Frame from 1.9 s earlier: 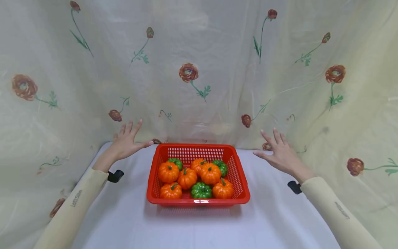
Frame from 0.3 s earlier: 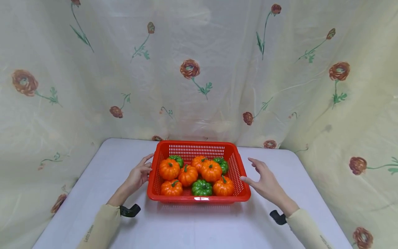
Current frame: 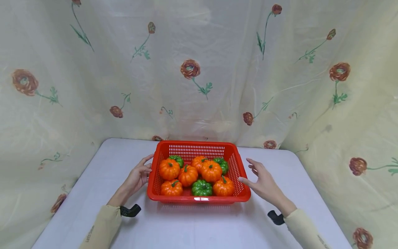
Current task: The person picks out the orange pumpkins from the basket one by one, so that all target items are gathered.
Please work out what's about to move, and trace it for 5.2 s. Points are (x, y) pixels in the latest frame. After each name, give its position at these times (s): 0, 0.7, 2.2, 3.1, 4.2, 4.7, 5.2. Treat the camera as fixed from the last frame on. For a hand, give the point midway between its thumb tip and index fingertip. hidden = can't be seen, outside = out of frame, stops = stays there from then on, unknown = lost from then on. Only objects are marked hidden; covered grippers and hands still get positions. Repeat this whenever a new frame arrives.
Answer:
right hand: (243, 165) (241, 161) (238, 158) (226, 160) (220, 160) (219, 162) (219, 165)

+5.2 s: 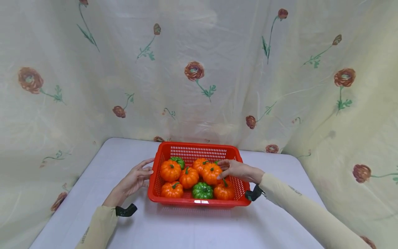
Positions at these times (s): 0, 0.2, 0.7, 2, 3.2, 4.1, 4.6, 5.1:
orange toy pumpkin: (212, 174) (212, 174) (212, 174) (212, 171) hidden (249, 158) (263, 154) (270, 155)

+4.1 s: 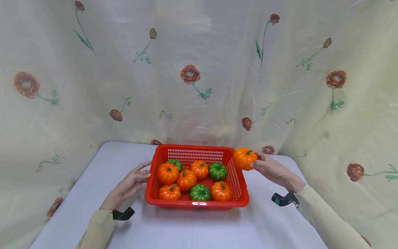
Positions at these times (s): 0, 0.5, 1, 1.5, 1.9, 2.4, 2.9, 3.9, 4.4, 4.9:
orange toy pumpkin: (245, 158) (259, 155) (265, 156) (262, 160) (262, 164) (262, 168) (261, 172) stops
right hand: (248, 158) (261, 153) (266, 154) (263, 157) (264, 161) (265, 165) (265, 168) (265, 168) (269, 166) (272, 160)

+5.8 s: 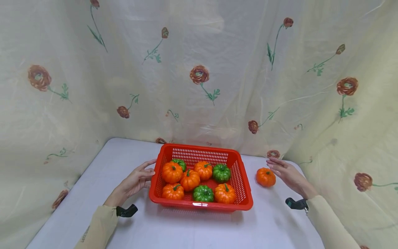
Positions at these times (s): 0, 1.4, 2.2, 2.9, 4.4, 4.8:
right hand: (270, 159) (241, 155) (224, 157) (209, 159) (185, 162) (181, 166)

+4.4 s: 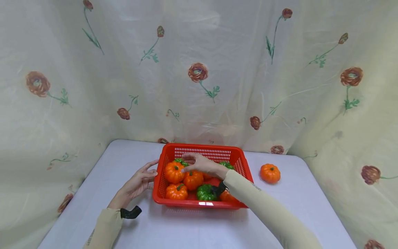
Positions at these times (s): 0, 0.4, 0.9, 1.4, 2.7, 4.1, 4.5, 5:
orange toy pumpkin: (175, 172) (175, 172) (175, 173) (174, 172) (175, 174) (214, 170) (233, 171) (256, 168)
right hand: (187, 161) (183, 166) (182, 168) (180, 169) (182, 168) (219, 163) (236, 166) (260, 164)

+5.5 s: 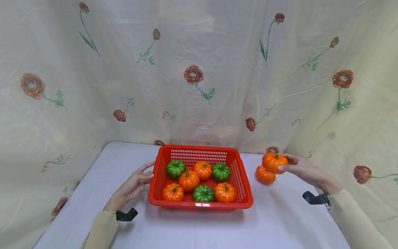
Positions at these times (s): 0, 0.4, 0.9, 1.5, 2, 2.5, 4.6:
orange toy pumpkin: (274, 163) (291, 164) (296, 170) (292, 172) (288, 175) (287, 179) (287, 180)
right hand: (276, 159) (292, 161) (295, 166) (292, 169) (289, 171) (289, 173) (292, 160)

